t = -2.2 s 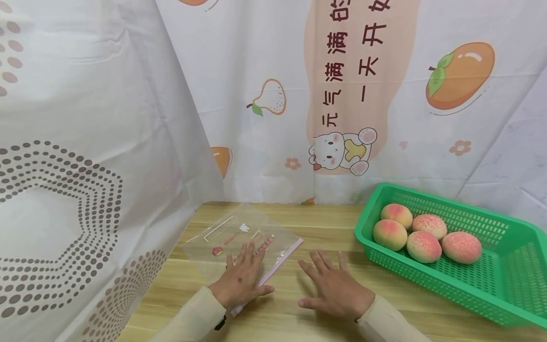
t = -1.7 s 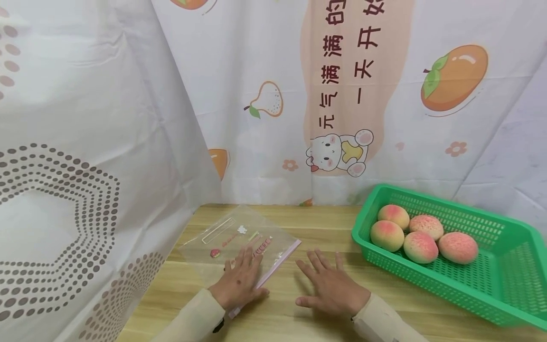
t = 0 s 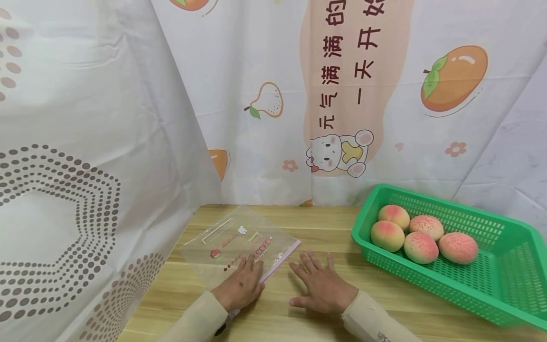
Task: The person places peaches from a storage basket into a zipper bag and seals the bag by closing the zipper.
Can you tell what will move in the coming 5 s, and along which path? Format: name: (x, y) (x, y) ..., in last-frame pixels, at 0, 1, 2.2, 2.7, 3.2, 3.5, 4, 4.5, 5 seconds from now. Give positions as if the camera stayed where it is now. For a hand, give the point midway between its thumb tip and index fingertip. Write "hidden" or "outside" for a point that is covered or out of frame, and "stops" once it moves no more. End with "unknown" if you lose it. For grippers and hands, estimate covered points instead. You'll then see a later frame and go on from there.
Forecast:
clear zipper bag with pink zip: (240, 254) (237, 253) (239, 256) (241, 261) (244, 262) (245, 261) (247, 258) (251, 257) (253, 256)
left hand: (261, 278) (255, 273) (254, 272) (257, 267) (260, 262) (255, 254) (249, 245) (241, 234) (239, 233)

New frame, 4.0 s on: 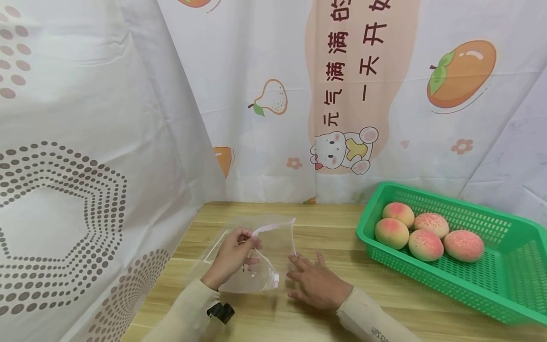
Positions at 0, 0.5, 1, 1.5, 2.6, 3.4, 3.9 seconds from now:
left hand: (253, 242) (246, 231) (244, 230) (248, 232) (257, 237) stops
right hand: (286, 289) (293, 287) (300, 284) (300, 285) (293, 282) (300, 272) (311, 259)

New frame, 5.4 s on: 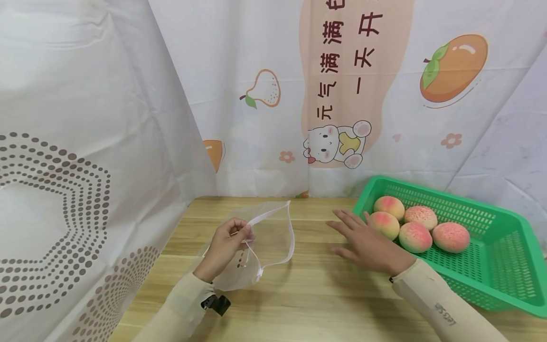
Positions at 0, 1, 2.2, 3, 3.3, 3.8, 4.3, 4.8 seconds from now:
right hand: (328, 237) (348, 227) (376, 213) (398, 206) (406, 207) (420, 209) (430, 210) (435, 212)

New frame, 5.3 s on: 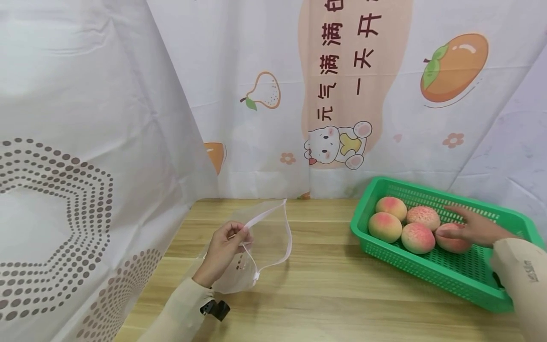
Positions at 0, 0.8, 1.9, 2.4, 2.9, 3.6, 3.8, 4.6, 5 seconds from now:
pink speckled peach: (453, 238) hidden (460, 232) (452, 227) (448, 221) (439, 214) (436, 212) (422, 207) (411, 206)

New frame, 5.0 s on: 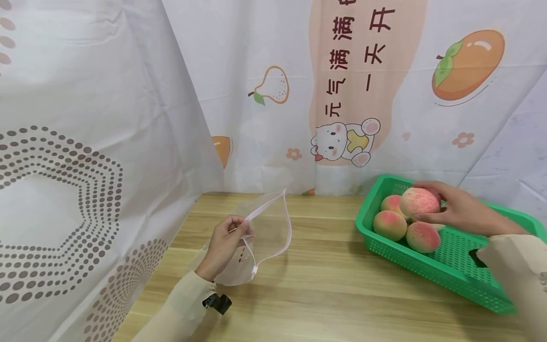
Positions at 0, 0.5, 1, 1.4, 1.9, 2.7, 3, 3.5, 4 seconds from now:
pink speckled peach: (420, 204) (408, 205) (396, 206) (388, 206) (380, 206) (372, 207) (368, 208) (362, 210) (358, 211)
right hand: (417, 203) (404, 204) (393, 204) (383, 204) (373, 204) (365, 207) (362, 209) (357, 210) (351, 212)

